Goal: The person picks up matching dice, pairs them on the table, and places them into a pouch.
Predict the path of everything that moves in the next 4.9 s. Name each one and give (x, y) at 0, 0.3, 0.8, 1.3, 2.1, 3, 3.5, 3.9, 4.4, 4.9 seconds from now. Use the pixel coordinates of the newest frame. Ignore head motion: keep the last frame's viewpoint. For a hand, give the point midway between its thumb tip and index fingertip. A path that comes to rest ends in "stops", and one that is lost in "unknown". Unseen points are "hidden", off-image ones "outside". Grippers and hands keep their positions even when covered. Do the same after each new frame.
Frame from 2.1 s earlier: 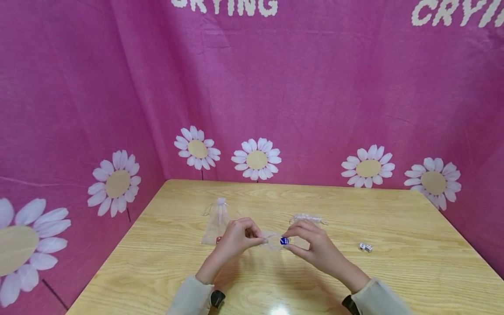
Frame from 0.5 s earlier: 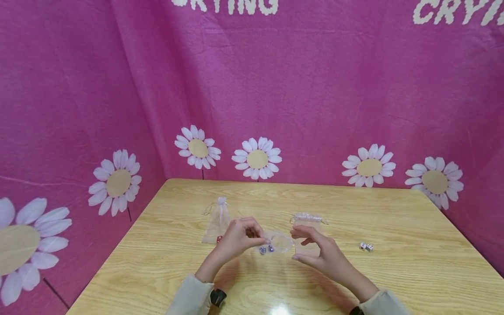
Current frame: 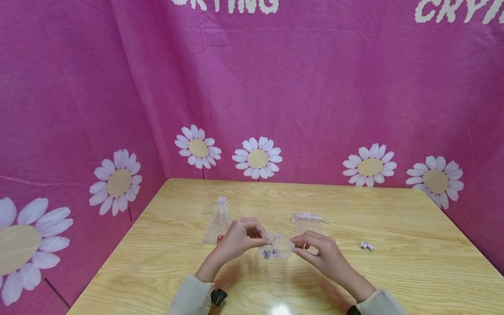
blue die: (275, 252) (277, 253) (279, 257) (279, 256) (276, 255) (279, 242) (273, 247) stops
sheer drawstring pouch with blue dice: (276, 247) (276, 245) (276, 242) (276, 241) (273, 240) (275, 231) (270, 232) (269, 231) stops
left hand: (271, 238) (269, 230) (266, 224) (263, 225) (254, 221) (244, 210) (239, 209) (242, 200) (245, 197) (247, 198)
right hand: (293, 243) (293, 239) (294, 233) (296, 232) (308, 223) (322, 215) (313, 221) (308, 214) (304, 208) (301, 209)

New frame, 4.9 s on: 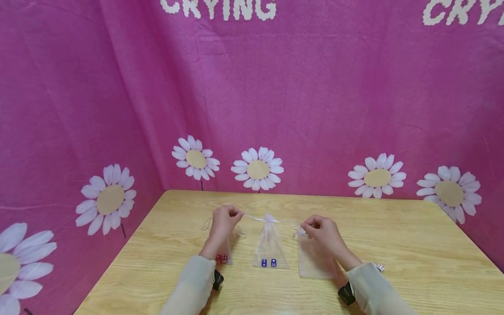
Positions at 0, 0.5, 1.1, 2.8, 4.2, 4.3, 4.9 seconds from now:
white die: (374, 266) (374, 266) (374, 266) (374, 266) (379, 257) (382, 253) (386, 256)
left hand: (246, 211) (246, 211) (267, 217) unknown
right hand: (304, 223) (304, 224) (316, 227) (365, 243) (375, 252) (377, 249) (383, 255)

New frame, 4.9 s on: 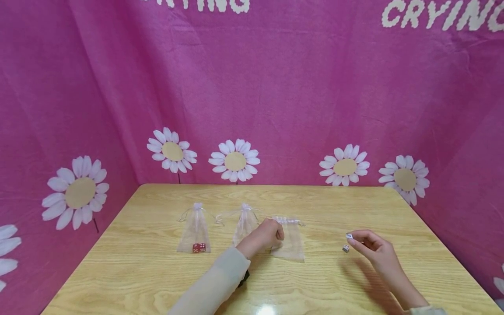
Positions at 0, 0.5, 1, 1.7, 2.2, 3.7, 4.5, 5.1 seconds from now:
white die: (349, 236) (330, 237) (299, 239) (283, 258) (277, 286) (277, 294) stops
right hand: (347, 235) (329, 235) (300, 236) (283, 255) (276, 283) (334, 260) (345, 243) (344, 242)

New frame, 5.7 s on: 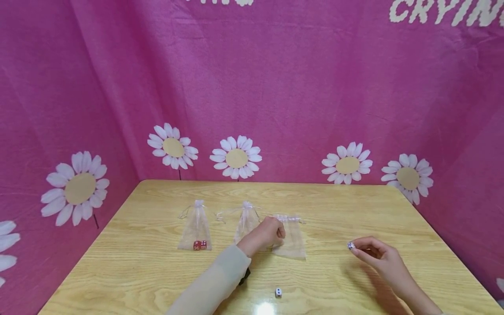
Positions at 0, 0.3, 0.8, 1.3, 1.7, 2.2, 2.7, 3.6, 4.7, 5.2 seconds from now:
sheer drawstring pouch: (290, 238) (290, 238) (290, 238) (290, 238) (290, 238) (289, 238) (291, 237) (285, 220) (285, 235) (289, 230)
white die: (351, 246) (337, 252) (296, 272) (287, 294) stops
left hand: (284, 237) (284, 237) (285, 236) (285, 236) (284, 236) (284, 236) (286, 236) (283, 223) (279, 236) (277, 221)
right hand: (350, 243) (335, 248) (298, 267) (288, 289) (286, 293) (291, 283) (300, 269) (315, 232) (292, 221) (297, 220)

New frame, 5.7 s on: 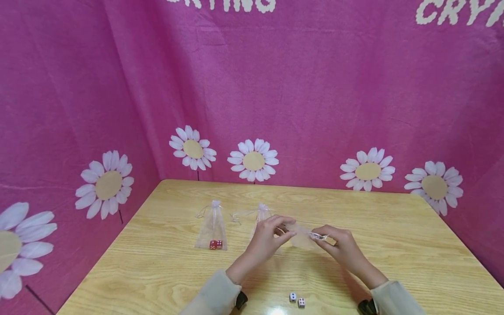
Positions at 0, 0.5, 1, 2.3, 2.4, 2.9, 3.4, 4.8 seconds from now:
sheer drawstring pouch: (303, 236) (305, 240) (307, 244) (309, 247) (311, 247) (309, 244) stops
white die: (301, 302) (301, 302) (301, 302) (301, 302) (301, 302) (301, 302) (301, 302) (322, 259)
left hand: (296, 222) (296, 233) (300, 240) (301, 247) (300, 247) stops
right hand: (313, 234) (316, 241) (317, 248) (329, 248) (335, 246) (325, 268) (302, 297) (320, 255)

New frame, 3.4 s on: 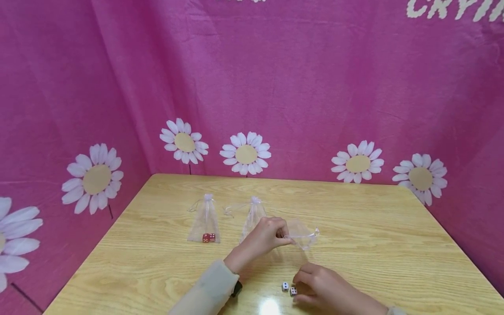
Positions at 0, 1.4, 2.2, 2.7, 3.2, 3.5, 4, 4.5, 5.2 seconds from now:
white die: (294, 291) (313, 250) (308, 240) hidden hidden hidden hidden hidden hidden
right hand: (294, 287) (311, 246) (308, 237) (309, 241) (304, 254) (295, 267) (284, 279) (284, 287) (285, 282)

